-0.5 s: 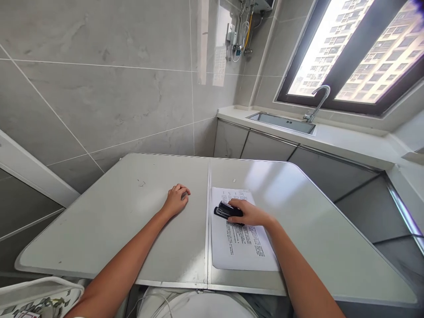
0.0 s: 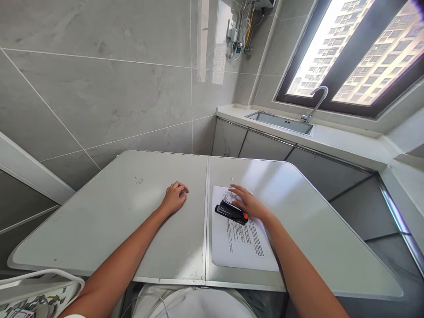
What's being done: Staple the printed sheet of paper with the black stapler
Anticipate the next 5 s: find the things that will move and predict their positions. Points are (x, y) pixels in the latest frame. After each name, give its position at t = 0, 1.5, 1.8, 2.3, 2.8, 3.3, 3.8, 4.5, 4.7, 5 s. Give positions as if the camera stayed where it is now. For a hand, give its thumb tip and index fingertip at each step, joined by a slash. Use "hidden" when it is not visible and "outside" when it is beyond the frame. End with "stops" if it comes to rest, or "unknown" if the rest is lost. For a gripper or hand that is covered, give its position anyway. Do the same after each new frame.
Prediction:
black stapler with orange button: (231, 212) (187, 213) (171, 207) stops
printed sheet of paper: (240, 227) (195, 226) (175, 222) stops
small strip of staples: (233, 178) (233, 178) (233, 178) (226, 177) (220, 176) (182, 171) stops
left hand: (185, 194)/(188, 193) (171, 187)/(174, 185) (148, 177)/(150, 177) (164, 185)/(169, 183) (165, 187)/(170, 184) (165, 187)/(170, 184) (165, 187)/(171, 183) (167, 186)/(170, 183) (166, 186)/(169, 182) (167, 185)/(167, 186)
right hand: (234, 199)/(228, 191) (187, 204)/(183, 194) (174, 198)/(174, 189) (215, 181)/(211, 177) (221, 176)/(219, 173) (183, 173)/(181, 170) (240, 179)/(239, 183) (259, 189)/(260, 194) stops

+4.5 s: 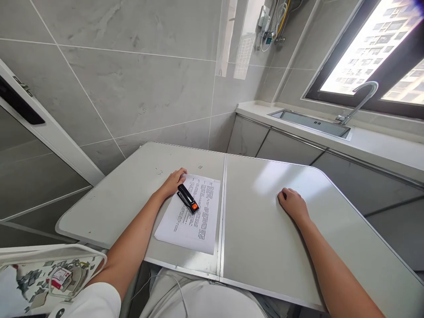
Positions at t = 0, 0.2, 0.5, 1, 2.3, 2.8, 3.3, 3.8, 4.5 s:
black stapler with orange button: (187, 199) (187, 199) (187, 199) (187, 199) (187, 199) (218, 204) (221, 202) stops
printed sheet of paper: (192, 212) (192, 212) (192, 213) (191, 212) (226, 219) (231, 220) stops
left hand: (185, 178)/(188, 176) (185, 178)/(187, 175) (185, 177)/(185, 178) (184, 177)/(182, 178) (203, 196)/(208, 193) (211, 206)/(211, 196) (212, 210)/(215, 198) (209, 208)/(209, 203) (209, 209)/(206, 204)
right hand: (280, 193)/(281, 197) (280, 193)/(281, 197) (280, 193)/(281, 197) (221, 201)/(220, 198) (244, 210)/(241, 212) (221, 215)/(224, 204) (230, 205)/(225, 198) (233, 205)/(233, 203) (231, 204)/(230, 197)

